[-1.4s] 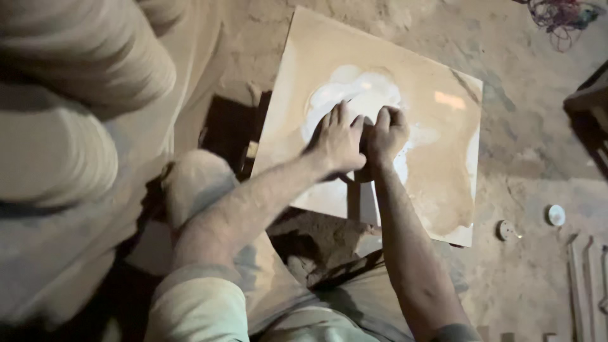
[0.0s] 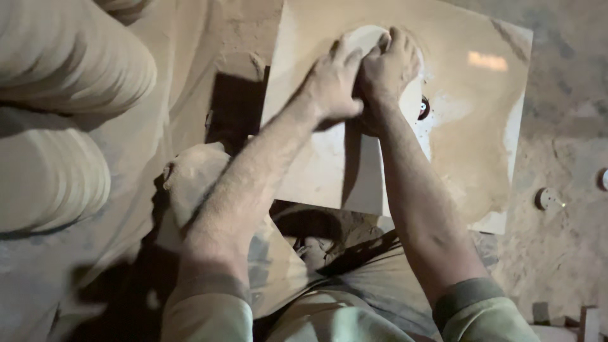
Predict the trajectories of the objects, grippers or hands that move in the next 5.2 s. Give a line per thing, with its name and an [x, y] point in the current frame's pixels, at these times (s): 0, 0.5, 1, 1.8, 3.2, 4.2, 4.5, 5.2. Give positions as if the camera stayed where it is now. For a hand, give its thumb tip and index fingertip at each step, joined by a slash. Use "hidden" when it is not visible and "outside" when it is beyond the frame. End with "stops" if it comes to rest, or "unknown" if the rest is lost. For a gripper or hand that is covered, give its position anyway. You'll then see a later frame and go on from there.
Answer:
oval wooden disc: [380, 81] [375, 89] [383, 71] [353, 109] [216, 247] [260, 267] [282, 264] [70, 229]
left hand: [354, 104]/[356, 50] [349, 85]/[352, 37] [366, 107]/[350, 49] [357, 233]/[351, 211] [148, 284]/[124, 224] [202, 294]/[196, 229] [229, 294]/[225, 228] outside
right hand: [380, 39]/[393, 26] [376, 52]/[383, 24] [385, 33]/[392, 2] [356, 50]/[357, 28] [283, 280]/[249, 257] [318, 290]/[291, 256] [340, 282]/[308, 260] [299, 258]/[287, 238]

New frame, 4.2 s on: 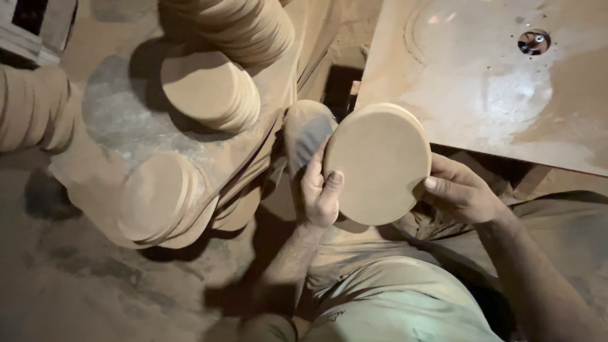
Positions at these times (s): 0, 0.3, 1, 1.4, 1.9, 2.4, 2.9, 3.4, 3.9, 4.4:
oval wooden disc: [378, 165] [395, 164] [266, 135] [195, 97] [197, 90] stops
oval wooden disc: [152, 198] [152, 198] [152, 198] [152, 198] [152, 198] [165, 192] [173, 201] [380, 142] [479, 143] [485, 88]
left hand: [339, 171]/[330, 138] [357, 172]/[349, 136] [235, 151]/[220, 130] [162, 108]/[158, 105] [183, 132]/[153, 124] [189, 218]/[153, 182] [178, 223]/[154, 188] [320, 141]/[351, 122] [420, 136]/[442, 121] [460, 115]/[477, 65]
right hand: [428, 181]/[403, 161] [450, 178]/[419, 166] [415, 184]/[402, 170] [414, 188]/[406, 182] [418, 186]/[412, 181] [410, 191]/[405, 188] [408, 191]/[404, 188] [413, 210]/[445, 151] [498, 178]/[506, 143] [505, 105]/[527, 84]

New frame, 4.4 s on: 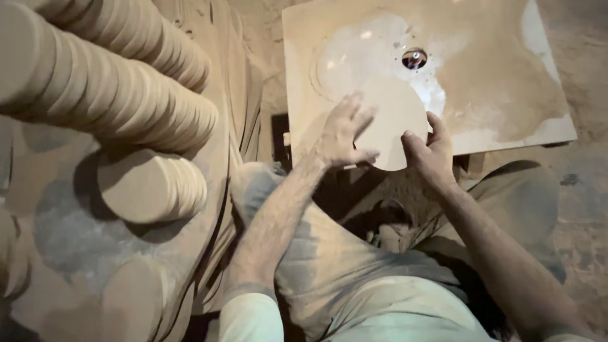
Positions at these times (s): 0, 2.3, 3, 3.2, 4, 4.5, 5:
oval wooden disc: [388, 123] [412, 114] [382, 104] [375, 101] [376, 90] [378, 94] [380, 86]
left hand: [375, 152]/[372, 108] [417, 144]/[410, 100] [420, 131]/[393, 87] [409, 123]/[385, 86] [386, 125]/[386, 74] [392, 124]/[382, 74] [379, 101]/[383, 68]
right hand: [407, 134]/[419, 112] [439, 138]/[420, 118] [436, 110]/[411, 104] [425, 108]/[398, 99] [412, 110]/[395, 91] [409, 105]/[395, 87] [399, 106]/[395, 82]

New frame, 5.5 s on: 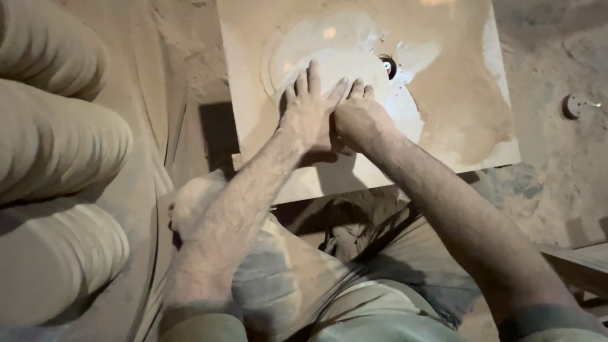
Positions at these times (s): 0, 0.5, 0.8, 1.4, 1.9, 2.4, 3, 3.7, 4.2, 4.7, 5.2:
oval wooden disc: [340, 93] [337, 99] [339, 85] [336, 102] [353, 78] [353, 53] [359, 59] [368, 81] [376, 72] [373, 80] [372, 82]
left hand: [336, 139]/[342, 83] [338, 137]/[337, 81] [347, 126]/[341, 67] [346, 147]/[310, 98] [327, 143]/[332, 86] [362, 123]/[336, 75] [364, 115]/[346, 74] [360, 138]/[348, 102] [355, 116]/[365, 33] [362, 128]/[346, 43] [378, 132]/[352, 54]
right hand: [348, 141]/[347, 118] [346, 123]/[345, 94] [342, 111]/[343, 79] [341, 60]/[340, 54] [348, 28]/[345, 30] [331, 5]/[335, 11] [336, 19]/[337, 21] [352, 60]/[347, 57] [351, 55]/[343, 59] [343, 57]/[340, 58] [341, 55]/[339, 58]

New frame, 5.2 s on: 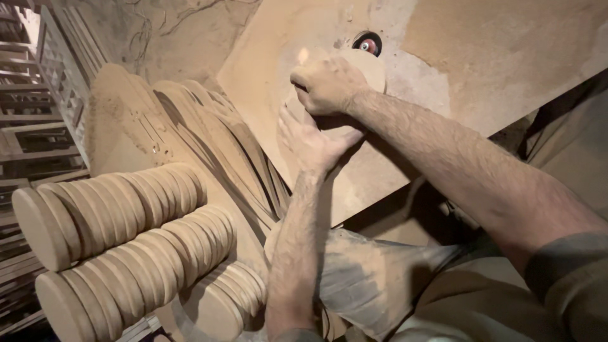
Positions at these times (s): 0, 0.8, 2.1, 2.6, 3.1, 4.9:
oval wooden disc: [337, 90] [334, 91] [347, 76] [336, 80] [325, 84] [324, 58]
left hand: [364, 129]/[302, 88] [364, 124]/[324, 117] [360, 120]/[331, 93] [359, 91]/[357, 94] [354, 113]/[327, 96] [338, 93]/[314, 79]
right hand: [300, 88]/[304, 87] [298, 82]/[301, 80] [328, 60]/[336, 55] unknown

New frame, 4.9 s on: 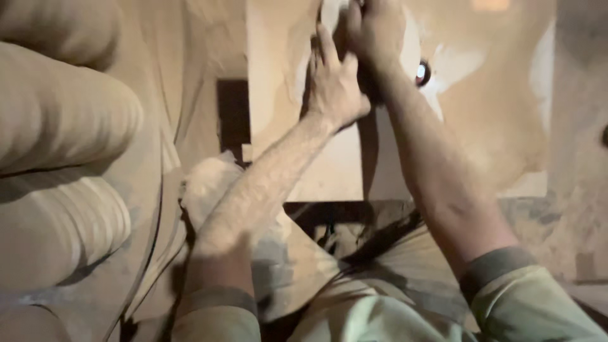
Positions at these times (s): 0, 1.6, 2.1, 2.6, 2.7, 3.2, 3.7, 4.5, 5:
oval wooden disc: [371, 48] hidden hidden [382, 63] [375, 48] [387, 39] [380, 48] [385, 37] [385, 18]

